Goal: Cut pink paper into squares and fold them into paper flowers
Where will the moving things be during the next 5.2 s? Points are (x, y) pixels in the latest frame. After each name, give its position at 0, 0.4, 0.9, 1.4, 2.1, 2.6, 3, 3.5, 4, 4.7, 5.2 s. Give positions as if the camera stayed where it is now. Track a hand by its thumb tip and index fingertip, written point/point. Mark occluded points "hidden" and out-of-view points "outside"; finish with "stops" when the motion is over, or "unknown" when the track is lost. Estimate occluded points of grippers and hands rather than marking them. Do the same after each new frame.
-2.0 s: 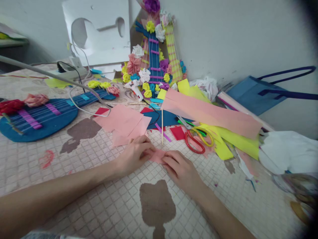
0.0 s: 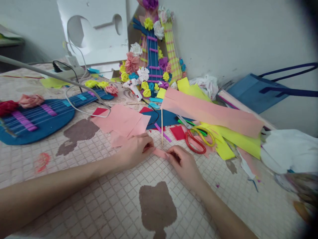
folded pink paper strip: (160, 153) (159, 153) (158, 153) (157, 152) (151, 147) (154, 149) (151, 145) (153, 150) (152, 151) (151, 150) (150, 152)
left hand: (151, 148)/(150, 150) (150, 148)/(149, 151) (151, 146)/(150, 148) (154, 155)/(156, 143) (153, 148)/(151, 149) (153, 147)/(150, 148) (146, 139)/(148, 139) (153, 151)/(151, 152) (153, 151)/(152, 151) (149, 147)/(148, 148) (152, 151)/(150, 152)
right hand: (169, 155)/(168, 158) (169, 155)/(169, 158) (169, 153)/(169, 153) (169, 153)/(169, 156) (155, 149)/(156, 153) (158, 151)/(158, 154) (162, 148)/(163, 152) (155, 152)/(155, 155) stops

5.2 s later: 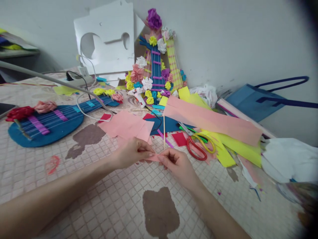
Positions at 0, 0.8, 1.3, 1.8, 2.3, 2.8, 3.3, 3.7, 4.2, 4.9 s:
folded pink paper strip: (155, 157) (158, 150) (162, 157) (158, 158) (161, 153) (162, 153) (191, 133) (188, 137) (193, 142) hidden
red and yellow scissors: (197, 142) (197, 142) (197, 142) (197, 142) (197, 142) (197, 142) (196, 142) (221, 139) (195, 157) (196, 156)
left hand: (156, 156)/(154, 157) (149, 151)/(150, 148) (156, 154)/(155, 156) (157, 157)/(155, 161) (153, 157)/(154, 150) (155, 151)/(152, 153) (184, 133)/(182, 137) (183, 137)/(182, 137) (184, 143)/(181, 140) (181, 145)/(180, 146)
right hand: (160, 156)/(160, 161) (168, 152)/(169, 158) (161, 157)/(162, 158) (162, 156)/(163, 160) (169, 154)/(170, 157) (188, 147)/(186, 149) (194, 145)/(201, 140) (217, 144)/(227, 141) (196, 161)/(200, 155) (200, 161)/(201, 151)

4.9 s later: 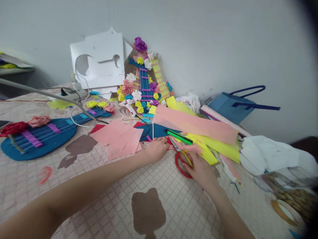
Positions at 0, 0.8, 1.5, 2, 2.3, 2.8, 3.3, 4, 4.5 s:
pink paper square: hidden (130, 140) (129, 141) (130, 141) (136, 142) (140, 152) (144, 167) (144, 163) (143, 165)
left hand: (168, 149)/(167, 150) (117, 137)/(120, 135) (116, 146)/(121, 144) (125, 155)/(130, 151) (122, 157)/(128, 150) (131, 174)/(137, 156) (132, 172)/(134, 177) (136, 171)/(135, 173) (132, 174)/(134, 173)
right hand: (185, 162)/(186, 153) (141, 151)/(136, 148) (144, 157)/(139, 155) (138, 154)/(134, 155) (142, 155)/(136, 157) (153, 165)/(148, 165) (153, 184)/(146, 177) (149, 178)/(147, 180) (150, 180)/(149, 181)

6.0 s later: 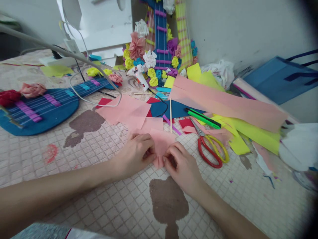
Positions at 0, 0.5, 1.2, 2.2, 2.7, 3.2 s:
left hand: (151, 154)/(152, 155) (151, 153)/(152, 155) (151, 153)/(152, 155) (155, 172)/(156, 157) (150, 151)/(151, 149) (157, 162)/(159, 165)
right hand: (167, 158)/(167, 161) (166, 157)/(166, 160) (165, 157)/(165, 160) (164, 170)/(163, 162) (158, 165)/(163, 158) (159, 164)/(162, 159)

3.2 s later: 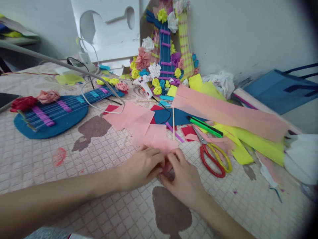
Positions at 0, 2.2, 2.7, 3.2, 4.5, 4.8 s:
pink paper square: (165, 156) (162, 157) (162, 156) (164, 155) (165, 144) (160, 165)
right hand: (162, 171)/(165, 166) (170, 166)/(165, 166) (171, 166)/(166, 167) (178, 154)/(174, 151) (187, 140)/(184, 143) (172, 153)/(172, 145)

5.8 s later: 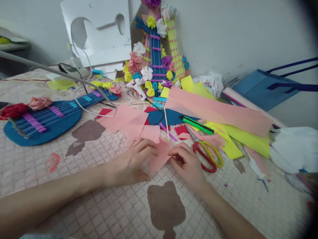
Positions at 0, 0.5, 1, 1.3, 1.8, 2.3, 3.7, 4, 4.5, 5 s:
left hand: (148, 172)/(159, 159) (145, 161)/(150, 164) (148, 162)/(149, 164) (150, 160)/(151, 161) (151, 160)/(151, 161) (151, 160)/(152, 161) (155, 161)/(154, 162) (155, 161)/(154, 162) (155, 162)/(153, 162) (156, 168)/(154, 161)
right hand: (174, 158)/(169, 158) (176, 166)/(166, 165) (171, 166)/(168, 169) (168, 164)/(167, 168) (167, 163)/(167, 165) (167, 163)/(166, 166) (165, 163)/(165, 164) (165, 162)/(165, 165) (165, 162)/(163, 164) (163, 169)/(163, 165)

